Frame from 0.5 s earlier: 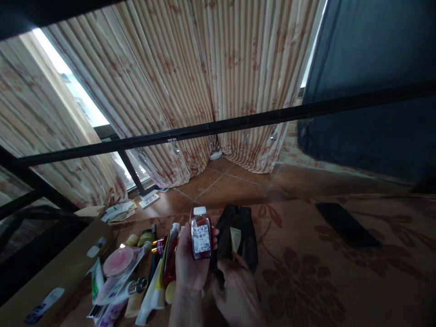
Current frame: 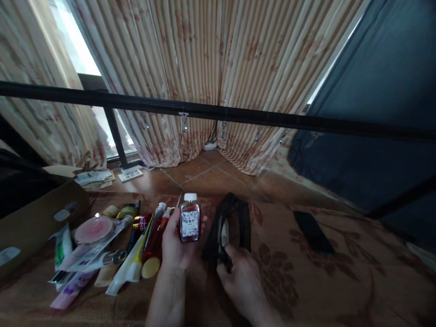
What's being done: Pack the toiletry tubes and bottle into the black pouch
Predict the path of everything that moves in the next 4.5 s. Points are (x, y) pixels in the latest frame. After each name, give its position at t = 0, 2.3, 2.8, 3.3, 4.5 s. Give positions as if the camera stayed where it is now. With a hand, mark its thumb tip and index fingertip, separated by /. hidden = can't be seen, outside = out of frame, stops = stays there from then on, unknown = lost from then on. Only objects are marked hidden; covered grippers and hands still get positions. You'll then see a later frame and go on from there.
small red bottle with white cap and patterned label: (190, 219) (204, 223) (204, 221) (204, 222) (201, 220)
black pouch: (229, 232) (221, 235) (220, 234) stops
left hand: (181, 210)/(194, 208) (195, 212)/(204, 214) (197, 209)/(205, 209) (198, 211)/(204, 210) (191, 211)/(203, 208)
right hand: (225, 264)/(221, 264) (203, 268)/(202, 244) (204, 272)/(200, 245) (205, 268)/(199, 243) (207, 269)/(199, 241)

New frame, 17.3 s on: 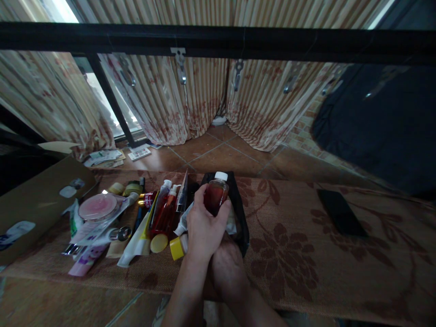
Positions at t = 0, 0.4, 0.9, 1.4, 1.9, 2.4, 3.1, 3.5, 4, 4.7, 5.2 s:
small red bottle with white cap and patterned label: (216, 193) (201, 196) (198, 194) (197, 195) (197, 194) (198, 193) (200, 193) (200, 193) (200, 193) (202, 190) (209, 196)
left hand: (228, 201)/(212, 185) (186, 193)/(204, 189) (186, 191)/(203, 185) (185, 192)/(204, 186) (185, 191)/(203, 185) (185, 190)/(204, 186) (186, 190)/(205, 186) (186, 190)/(205, 186) (184, 188)/(205, 186) (191, 190)/(206, 181) (193, 186)/(211, 187)
right hand: (211, 241)/(197, 227) (213, 245)/(205, 222) (215, 248)/(204, 226) (213, 247)/(203, 228) (214, 247)/(203, 226) (214, 248)/(203, 228) (215, 248)/(203, 229) (213, 247)/(203, 229) (212, 246)/(203, 229) (212, 245)/(202, 233) (209, 246)/(200, 233)

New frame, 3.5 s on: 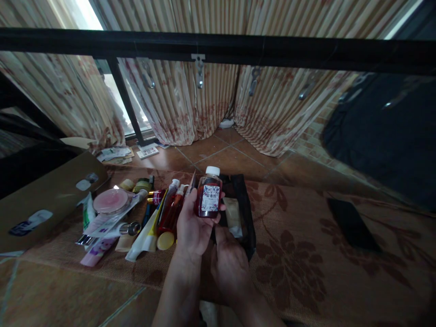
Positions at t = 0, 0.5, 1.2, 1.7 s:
small red bottle with white cap and patterned label: (210, 193) (210, 193) (212, 191) (220, 197)
left hand: (197, 190)/(215, 187) (195, 188)/(216, 187) (202, 190)/(216, 182) (205, 186)/(222, 188)

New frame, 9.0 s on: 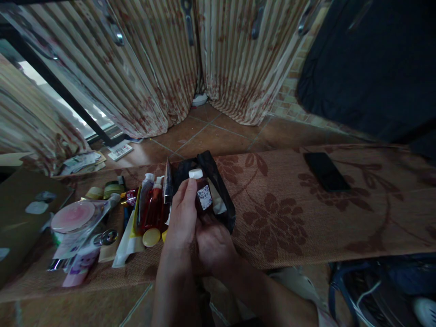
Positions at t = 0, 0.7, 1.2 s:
right hand: (194, 229)/(189, 224) (199, 231)/(189, 213) (211, 213)/(207, 199)

